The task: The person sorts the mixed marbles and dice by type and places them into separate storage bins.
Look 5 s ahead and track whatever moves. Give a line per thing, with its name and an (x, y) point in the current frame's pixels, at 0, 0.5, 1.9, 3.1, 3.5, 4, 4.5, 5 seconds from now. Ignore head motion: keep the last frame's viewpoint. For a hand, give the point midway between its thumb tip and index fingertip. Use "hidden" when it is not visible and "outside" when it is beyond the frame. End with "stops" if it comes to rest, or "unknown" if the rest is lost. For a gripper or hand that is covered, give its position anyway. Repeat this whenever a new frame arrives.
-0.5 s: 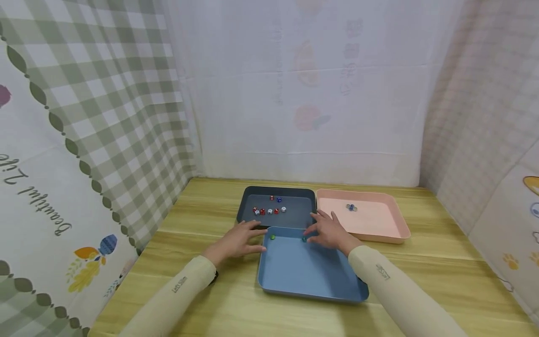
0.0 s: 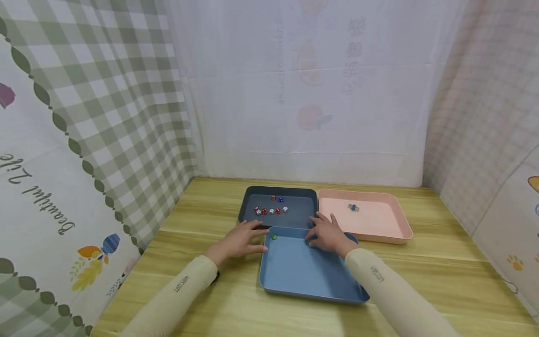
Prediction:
teal glass marble: (307, 241) (306, 239) (368, 216) hidden (356, 211) stops
right hand: (314, 245) (312, 242) (374, 216) (353, 202) (311, 201) (284, 224) (280, 238) (281, 242)

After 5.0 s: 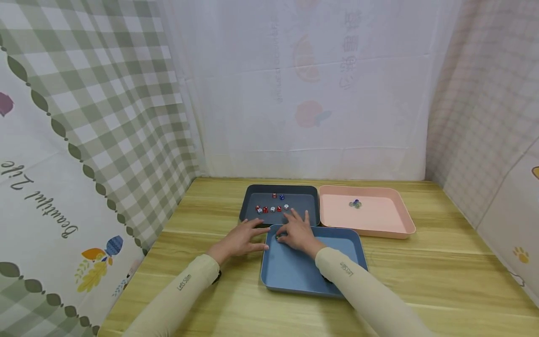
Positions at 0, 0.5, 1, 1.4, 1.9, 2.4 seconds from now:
green glass marble: (278, 238) (279, 235) (289, 213) (307, 201) (347, 198) hidden
right hand: (282, 240) (284, 236) (295, 215) (314, 203) (353, 199) unknown

